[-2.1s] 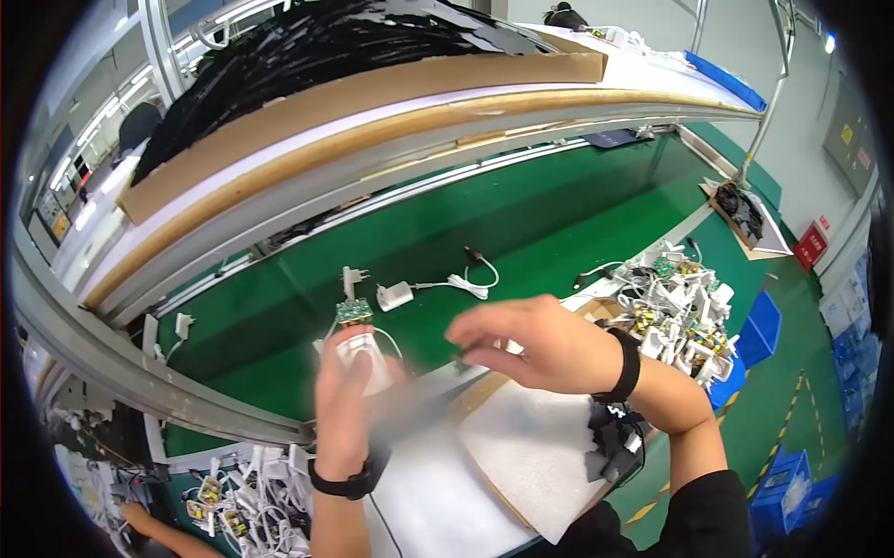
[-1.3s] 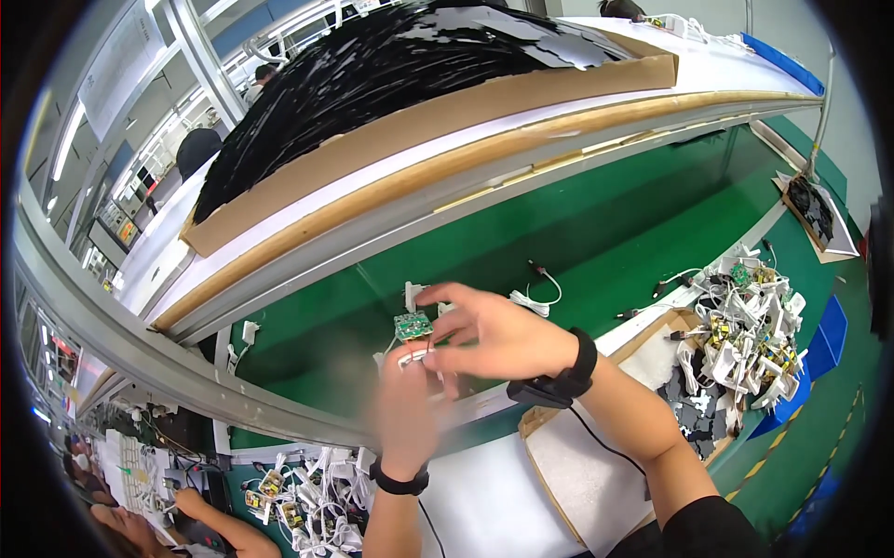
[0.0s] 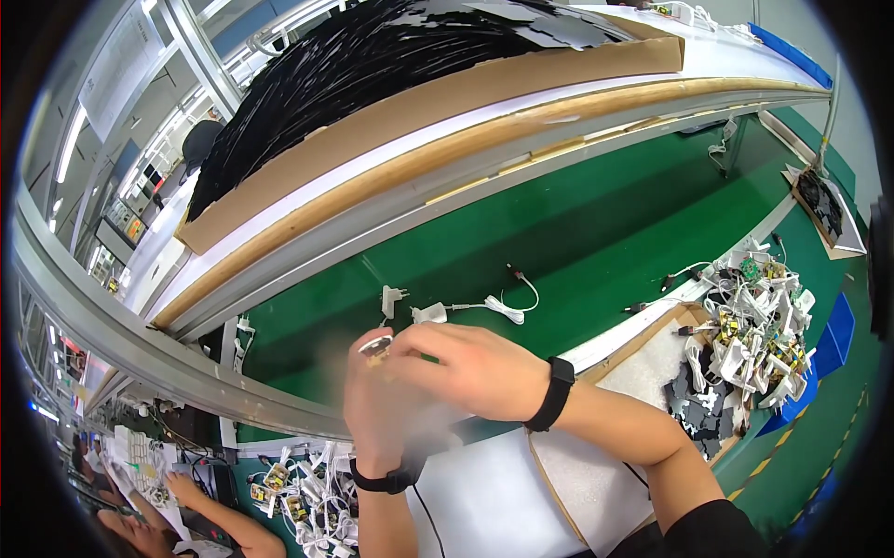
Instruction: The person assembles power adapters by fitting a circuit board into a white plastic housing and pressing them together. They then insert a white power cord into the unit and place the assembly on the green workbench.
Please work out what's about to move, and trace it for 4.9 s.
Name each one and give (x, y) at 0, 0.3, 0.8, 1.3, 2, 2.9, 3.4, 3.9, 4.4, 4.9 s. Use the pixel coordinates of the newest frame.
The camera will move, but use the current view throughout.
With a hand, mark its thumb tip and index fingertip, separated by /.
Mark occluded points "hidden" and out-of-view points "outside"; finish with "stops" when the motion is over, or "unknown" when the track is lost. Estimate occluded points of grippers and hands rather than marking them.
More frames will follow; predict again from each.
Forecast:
white power adapter with circuit board and cord: (377, 352) (382, 354) (398, 363) (398, 360) (406, 350) (387, 373) (384, 368) (398, 353) (417, 298) (489, 234)
left hand: (359, 354)/(389, 335) (364, 349)/(400, 333) (380, 356)/(406, 337) (383, 349)/(410, 338) (399, 355)/(414, 334) (374, 348)/(405, 337) (377, 350)/(398, 337) (404, 357)/(408, 330) (411, 365)/(381, 325) (435, 358)/(415, 323)
right hand: (428, 385)/(402, 369) (422, 378)/(398, 365) (419, 350)/(411, 344) (431, 368)/(421, 362) (407, 375)/(385, 341) (416, 370)/(391, 349) (419, 370)/(392, 358) (405, 371)/(388, 344) (408, 310)/(414, 290) (630, 194)/(643, 184)

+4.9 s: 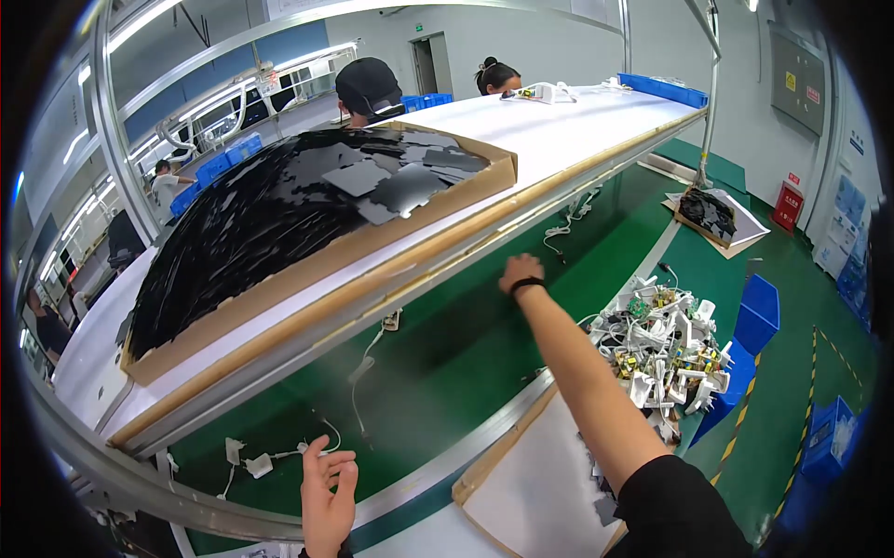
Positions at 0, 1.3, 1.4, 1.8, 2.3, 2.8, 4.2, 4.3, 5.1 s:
white power adapter with circuit board and cord: (576, 211) (459, 465) (438, 441) (441, 504) (418, 480) (372, 472) (319, 472) (318, 467) (326, 452)
left hand: (351, 466)/(327, 439) (441, 483)/(397, 452) (450, 477)/(414, 447) (425, 485)/(421, 476) (411, 467)/(415, 457) (363, 460)/(359, 440) (295, 479)/(318, 452) (305, 475)/(320, 450) (323, 461)/(330, 454)
right hand: (503, 277)/(514, 264) (500, 428)/(473, 429) (512, 431)/(479, 436) (559, 358)/(537, 347) (592, 444)/(574, 431) (581, 452)/(563, 436) (346, 494)/(331, 483) (346, 490)/(335, 480) (339, 475)/(311, 433)

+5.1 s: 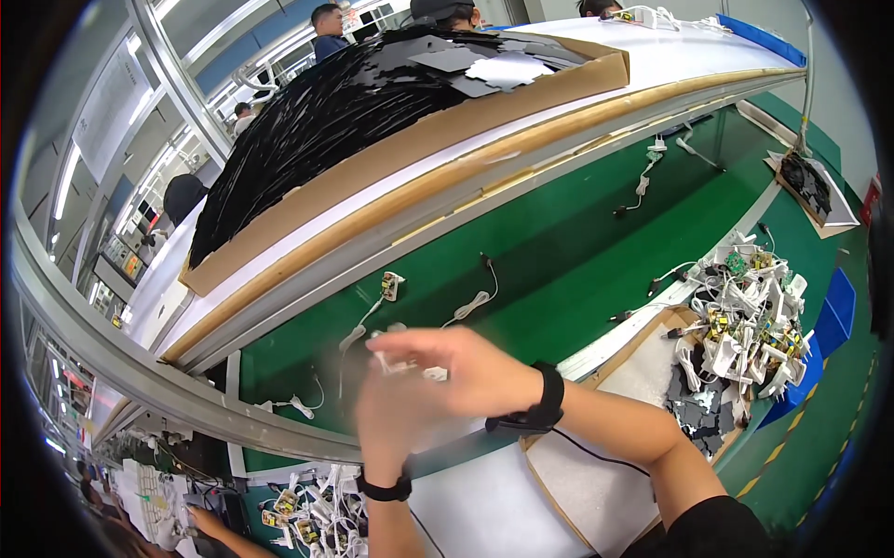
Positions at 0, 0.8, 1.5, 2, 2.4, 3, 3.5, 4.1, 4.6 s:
white power adapter with circuit board and cord: (393, 364) (346, 388) (364, 385) (384, 391) (386, 392) (390, 392) (392, 383) (384, 394) (382, 380)
left hand: (390, 377)/(399, 370) (337, 392)/(347, 374) (350, 392)/(373, 369) (366, 389)/(390, 371) (372, 388)/(390, 374) (377, 383)/(405, 378) (377, 385)/(397, 363) (369, 381)/(393, 372) (366, 380)/(391, 366)
right hand: (402, 391)/(380, 342) (391, 425)/(373, 409) (401, 418)/(380, 403) (401, 388)/(395, 375) (403, 394)/(396, 383) (405, 408)/(394, 388) (393, 411)/(373, 376) (404, 403)/(380, 388) (394, 380)/(377, 359)

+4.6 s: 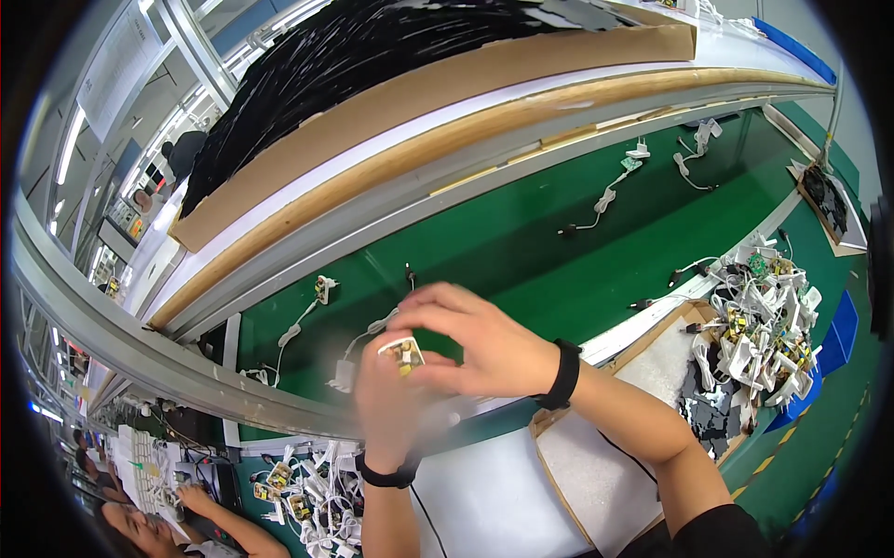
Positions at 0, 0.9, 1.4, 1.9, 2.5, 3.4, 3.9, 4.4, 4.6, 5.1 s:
white power adapter with circuit board and cord: (402, 356) (425, 276) stops
white power adapter with circuit board and cord: (636, 155) (636, 155) (550, 191) outside (516, 428) (514, 398) (376, 404) (375, 336) (415, 342) (407, 351)
left hand: (382, 354)/(409, 339) (449, 393)/(445, 366) (457, 403)/(433, 361) (430, 374)/(401, 354) (473, 407)/(485, 376) (433, 352)/(448, 337) (357, 367)/(394, 342) (382, 351)/(395, 331) (400, 350)/(412, 338) (389, 350)/(397, 346)
right hand: (417, 357)/(399, 330) (472, 242)/(481, 225) (543, 193)/(543, 193) (486, 331)/(456, 331) (661, 391)/(645, 374) (572, 396)/(568, 395) (414, 391)/(404, 380) (415, 362)/(398, 341) (424, 352)/(410, 298) (411, 366)/(391, 305)

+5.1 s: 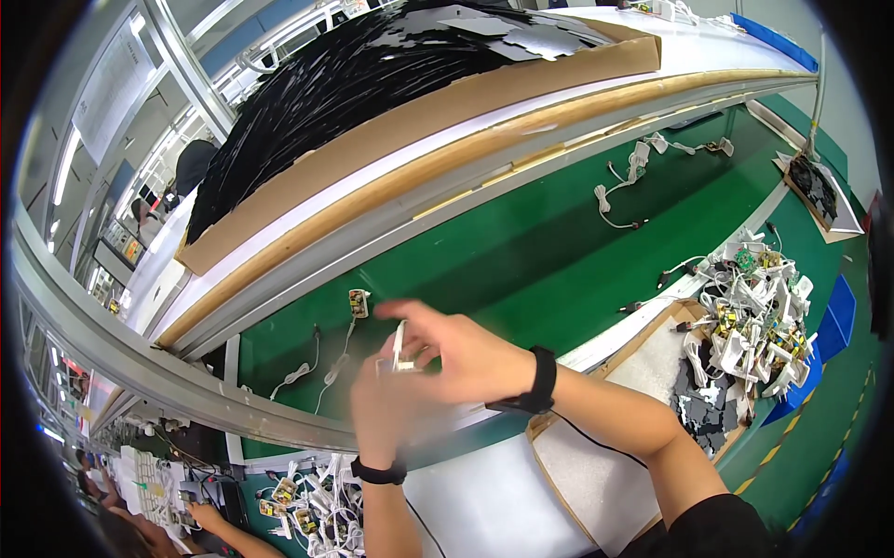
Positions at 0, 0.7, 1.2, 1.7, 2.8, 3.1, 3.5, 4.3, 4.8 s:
white power adapter with circuit board and cord: (400, 357) (366, 370) (377, 366) (386, 372) (384, 383) (384, 373) (402, 368) (485, 265) (454, 269)
left hand: (387, 361)/(394, 357) (356, 368)/(365, 350) (371, 366)/(396, 348) (404, 376)/(396, 357) (368, 368)/(399, 359) (368, 372)/(398, 357) (384, 374)/(404, 352) (431, 385)/(425, 363) (456, 395)/(452, 377)
right hand: (407, 374)/(386, 318) (401, 397)/(387, 380) (412, 395)/(393, 379) (406, 365)/(402, 356) (400, 395)/(381, 370) (388, 381)/(377, 355) (395, 381)/(375, 356) (484, 285)/(493, 262) (551, 250)/(561, 237)

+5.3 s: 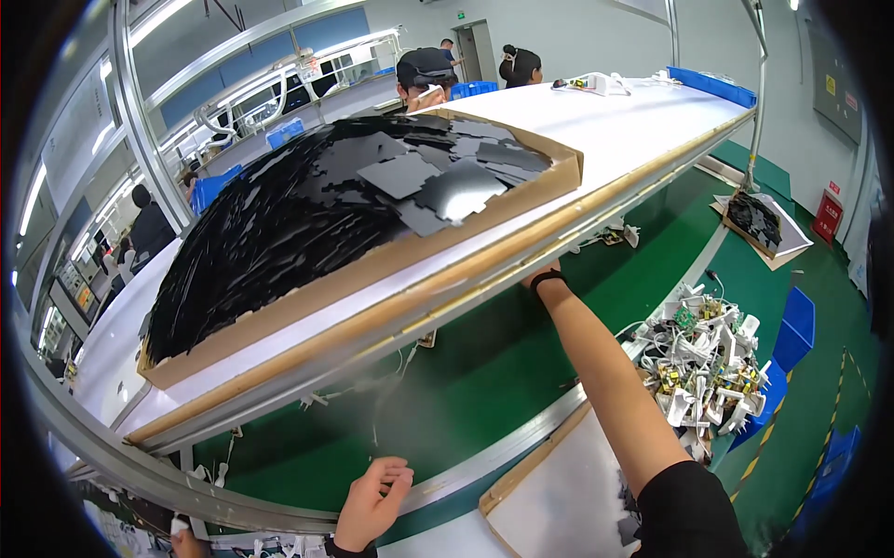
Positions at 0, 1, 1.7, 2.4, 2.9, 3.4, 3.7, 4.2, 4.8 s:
white power adapter with circuit board and cord: hidden hidden (395, 459) (417, 486) (416, 493) (401, 491) (402, 502) (336, 515) (363, 490)
small black insulating sheet: hidden hidden hidden (598, 525) (600, 521) (581, 517) (495, 502) hidden hidden
left hand: (406, 481)/(402, 467) (407, 500)/(402, 484) (398, 509)/(425, 498) (401, 462)/(422, 464) (405, 470)/(418, 467) (401, 470)/(413, 468) (398, 479)/(413, 473) (331, 494)/(364, 475) (387, 486)/(380, 474)
right hand: (515, 262)/(519, 245) (498, 252)/(493, 253) (431, 442)/(413, 443) (606, 527)/(594, 509) (602, 530)/(595, 511) (579, 532)/(572, 520) (503, 504)/(494, 497) (367, 513)/(352, 507) (361, 469)/(348, 425)

